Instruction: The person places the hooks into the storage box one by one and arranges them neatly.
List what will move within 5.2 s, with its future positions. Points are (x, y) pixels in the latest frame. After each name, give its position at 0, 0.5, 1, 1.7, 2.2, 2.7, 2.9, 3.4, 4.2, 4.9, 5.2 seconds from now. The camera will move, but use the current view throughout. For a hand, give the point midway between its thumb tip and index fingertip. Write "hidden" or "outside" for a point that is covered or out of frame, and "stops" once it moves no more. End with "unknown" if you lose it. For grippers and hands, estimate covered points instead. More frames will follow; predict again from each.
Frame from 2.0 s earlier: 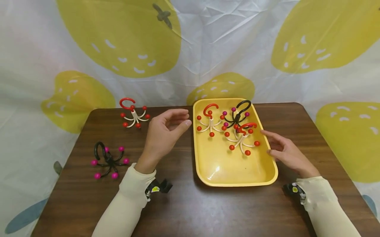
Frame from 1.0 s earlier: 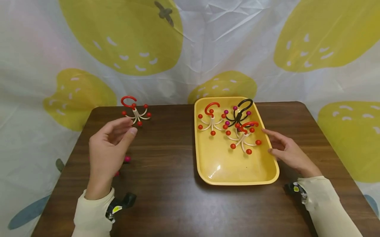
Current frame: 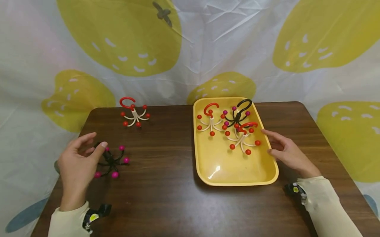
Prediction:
black multi-prong hook with pink balls: (110, 161) (110, 161) (113, 159) (115, 158) (117, 155) (123, 153) (127, 151) (138, 146) (164, 142) (186, 138) (198, 136)
left hand: (108, 137) (109, 141) (107, 143) (109, 139) (113, 137) (118, 133) (122, 131) (135, 126) (167, 122) (191, 117) (205, 117)

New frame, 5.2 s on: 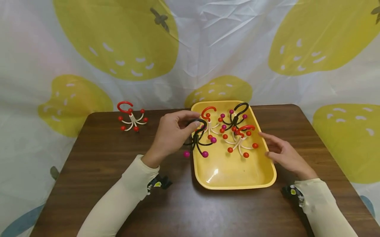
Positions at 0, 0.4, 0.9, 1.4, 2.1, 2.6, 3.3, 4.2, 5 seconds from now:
black multi-prong hook with pink balls: (195, 139) (206, 139) (213, 142) (213, 144) (213, 148) stops
left hand: (202, 120) (214, 120) (222, 124) (221, 127) (223, 130) (224, 135) (217, 131) (185, 121) (157, 118)

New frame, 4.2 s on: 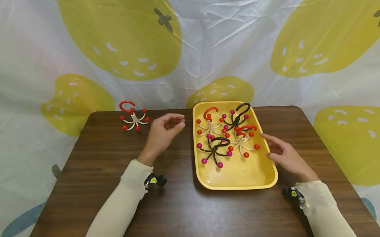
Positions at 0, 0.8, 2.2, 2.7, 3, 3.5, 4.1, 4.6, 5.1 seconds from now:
white multi-prong hook with red balls: (134, 117) (134, 117) (134, 117) (134, 117) (135, 117) (135, 117) (136, 119) (141, 124) (149, 130)
left hand: (187, 121) (159, 118) (129, 103) (131, 103) (132, 105) (132, 105) (133, 106) (137, 110) (145, 114)

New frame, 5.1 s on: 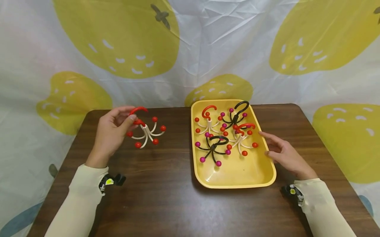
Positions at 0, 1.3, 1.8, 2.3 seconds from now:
white multi-prong hook with red balls: (145, 129) (186, 156) (203, 163) (223, 165)
left hand: (142, 113) (187, 138) (205, 144) (226, 147)

